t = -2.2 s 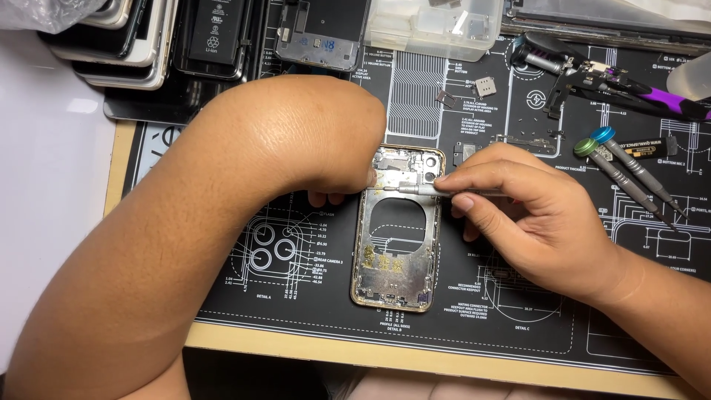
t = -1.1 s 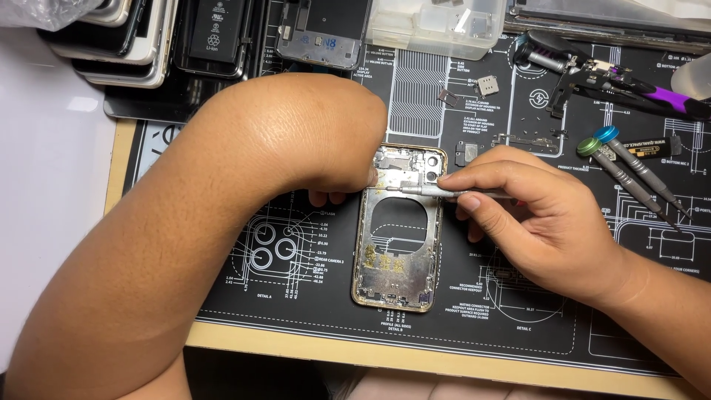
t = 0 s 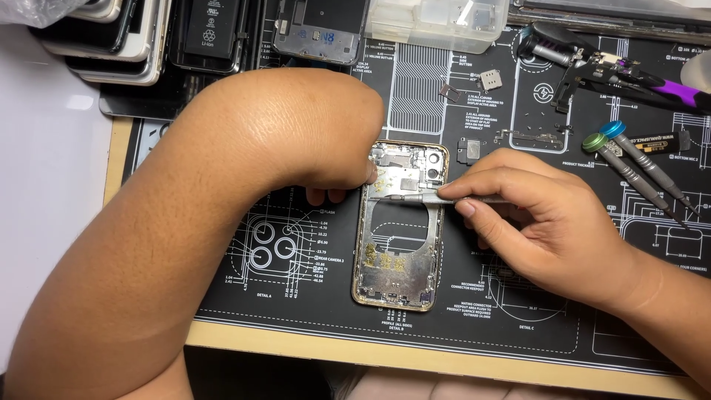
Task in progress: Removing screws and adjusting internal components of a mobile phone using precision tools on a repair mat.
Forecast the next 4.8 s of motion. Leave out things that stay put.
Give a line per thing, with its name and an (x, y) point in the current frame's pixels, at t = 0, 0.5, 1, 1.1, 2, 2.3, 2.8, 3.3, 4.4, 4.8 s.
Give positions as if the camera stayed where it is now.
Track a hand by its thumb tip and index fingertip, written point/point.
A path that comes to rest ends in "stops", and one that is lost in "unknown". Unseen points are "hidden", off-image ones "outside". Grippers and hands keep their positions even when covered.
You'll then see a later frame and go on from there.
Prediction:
left hand: (366, 174)/(328, 207) (362, 173)/(329, 207) (359, 172)/(330, 210) (357, 171)/(331, 210) (357, 171)/(330, 215) (350, 171)/(328, 218) (349, 171)/(326, 218) (344, 173)/(326, 221) (343, 174)/(328, 222) (354, 170)/(340, 216)
right hand: (465, 207)/(445, 191) (463, 207)/(441, 192) (465, 207)/(443, 193) (465, 207)/(443, 193) (453, 218)/(435, 200) (449, 218)/(435, 201) (447, 217)/(428, 195) (447, 224)/(451, 189) (441, 223)/(456, 214) (457, 216)/(461, 207)

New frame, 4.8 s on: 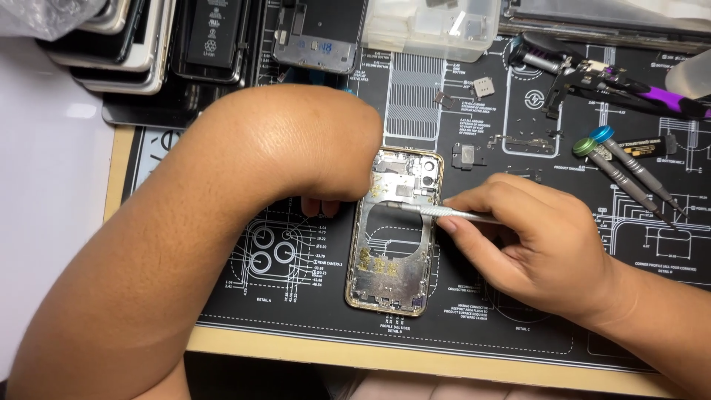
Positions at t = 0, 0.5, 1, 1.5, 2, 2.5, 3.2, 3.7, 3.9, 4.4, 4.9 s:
gold phone housing frame: (393, 231) (401, 232) (406, 233) (411, 236) (407, 255) (420, 257) (430, 248) (440, 253) (441, 254) (450, 243) (449, 249)
silver precision screwdriver: (437, 211) (481, 183) (575, 188) (491, 370) (492, 355) (524, 266) (515, 260) (494, 253) (493, 253) (502, 249) (505, 261)
left hand: (349, 177)/(336, 222) (343, 163)/(336, 188) (415, 157)/(399, 142) (393, 141)/(390, 146) (378, 171)/(352, 168) (366, 172)/(340, 178) (371, 172)/(383, 176) (383, 190)/(389, 192) (382, 188)/(386, 191) (372, 184)/(393, 170) (369, 196)/(382, 188)
right hand: (448, 222)/(453, 213) (511, 204)/(494, 202) (529, 211)/(542, 217) (471, 325)/(479, 327) (474, 325)/(492, 315) (480, 231)/(518, 249) (469, 237)/(519, 252) (483, 237)/(517, 249) (486, 235)/(520, 249) (492, 215)/(514, 234) (485, 220)/(515, 242)

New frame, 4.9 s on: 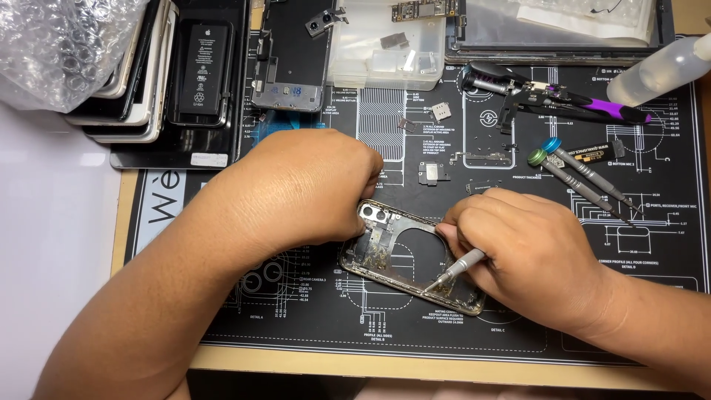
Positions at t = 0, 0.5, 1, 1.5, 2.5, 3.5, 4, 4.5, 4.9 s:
silver precision screwdriver: (463, 263) (528, 254) (620, 151) (616, 145) (643, 143) (649, 134) (645, 132) (637, 132) (585, 118)
phone logic board: (424, 10) (424, 10) (424, 10) (424, 10) (424, 10) (424, 10) (467, 2) outside (538, 148)
left hand: (341, 215)/(354, 207) (381, 197)/(372, 193) (381, 194)/(368, 207) (375, 200)/(362, 216) (415, 108)/(400, 104) (419, 15)/(425, 0) unknown
right hand: (443, 228)/(472, 246) (478, 235)/(507, 250) (608, 162)/(555, 176) (581, 151)/(553, 160) (596, 143)/(567, 145) (596, 137)/(568, 139) (594, 137)/(565, 138) (578, 124)/(558, 112) (541, 147)/(531, 175)

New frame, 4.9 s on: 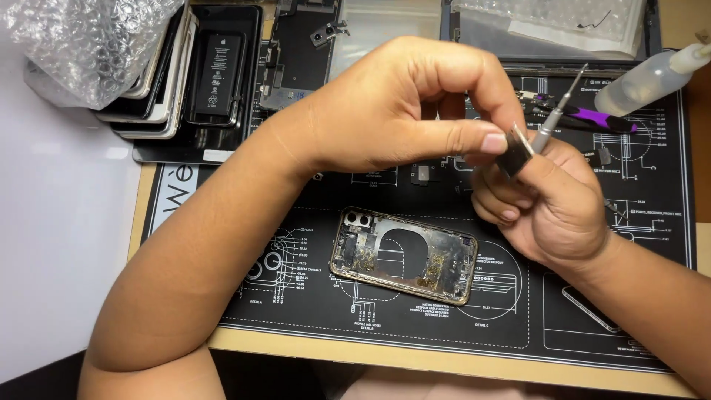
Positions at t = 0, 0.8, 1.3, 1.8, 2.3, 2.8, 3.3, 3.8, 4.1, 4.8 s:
silver precision screwdriver: (549, 124) (478, 202) (472, 203) (446, 249) (446, 253) (443, 251) (443, 250) (438, 245) (436, 239) (441, 233)
phone logic board: (514, 152) (422, 223) (425, 231) (420, 239) (407, 236) (402, 233) (402, 234) (399, 232) (404, 234) (409, 233)
left hand: (504, 144)/(510, 139) (390, 205)/(403, 213) (400, 239)/(403, 219) (386, 239)/(392, 234) (372, 205)/(382, 218) (354, 189)/(337, 206) (346, 198)/(344, 208) (356, 199)/(351, 205) (373, 242)/(390, 222) (389, 222)/(406, 214)
right hand: (510, 150)/(503, 175) (436, 218)/(444, 234) (435, 218)/(442, 238) (429, 259)/(428, 232) (429, 259)/(425, 232) (431, 254)/(425, 231) (428, 253)/(422, 231) (421, 249)/(420, 227) (415, 249)/(423, 226) (425, 245)/(423, 227)

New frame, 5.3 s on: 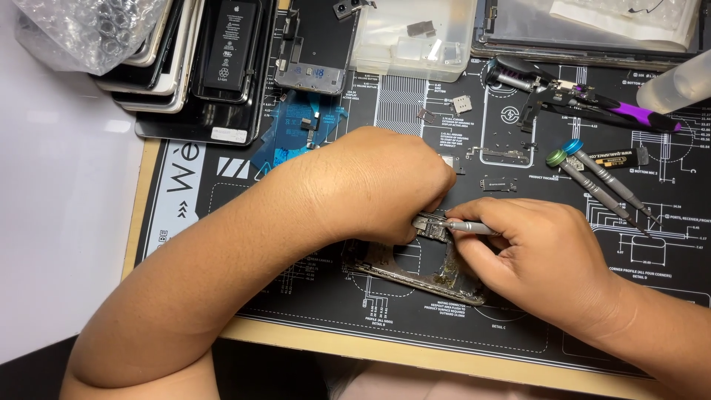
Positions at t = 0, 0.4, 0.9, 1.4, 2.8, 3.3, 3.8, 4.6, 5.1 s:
gold phone housing frame: (418, 258) (417, 252) (428, 218) (423, 222) (416, 232) stops
silver precision screwdriver: (472, 228) (487, 218) (495, 213) (482, 216) (472, 224) stops
phone logic board: (431, 227) (434, 223) (441, 190) (437, 193) (432, 206) stops
left hand: (401, 220)/(422, 209) (406, 229)/(426, 208) (429, 205)/(460, 159) (424, 209)/(441, 182) (395, 195)/(413, 194) (395, 196)/(412, 193) (402, 195)/(408, 193) (403, 194)/(400, 199) (406, 194)/(399, 199)
right hand: (468, 235)/(453, 222) (465, 220)/(480, 243) (474, 213)/(487, 237) (470, 222)/(477, 235) (465, 227)/(474, 239) stops

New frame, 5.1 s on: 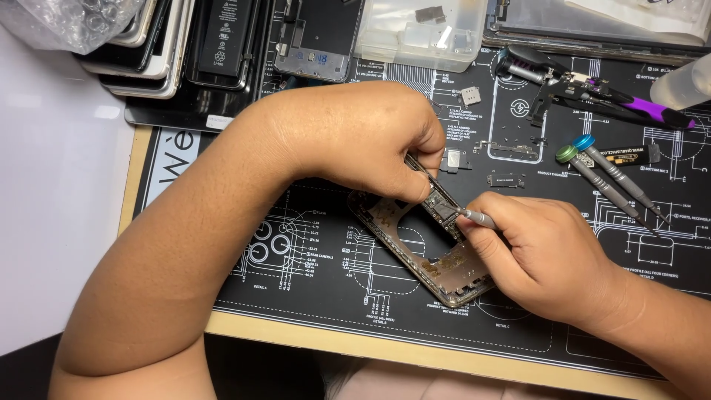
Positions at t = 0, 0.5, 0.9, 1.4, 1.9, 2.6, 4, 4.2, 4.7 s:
gold phone housing frame: (422, 231) (422, 233) (421, 233) (422, 235) (426, 224) (425, 227) (417, 249) stops
silver precision screwdriver: (481, 219) (480, 220) (476, 222) (475, 220) (489, 212) (483, 213) (466, 230) (462, 235) (471, 228)
phone logic board: (441, 206) (439, 206) (438, 208) (438, 208) (443, 199) (441, 203) (428, 222) (429, 229) (432, 226)
left hand: (415, 191)/(407, 195) (410, 192)/(410, 199) (414, 194)/(410, 198) (413, 195)/(403, 195) (411, 180)/(427, 182) (409, 189)/(416, 185) (397, 218)/(415, 216) (401, 218)/(410, 223) (405, 217)/(399, 214)
right hand: (470, 224)/(485, 239) (470, 223)/(483, 239) (470, 230)/(477, 239) (465, 228)/(487, 244) (475, 217)/(499, 242) (470, 220)/(495, 244) (463, 240)/(474, 246) (466, 243)/(482, 249) (468, 234)/(463, 227)

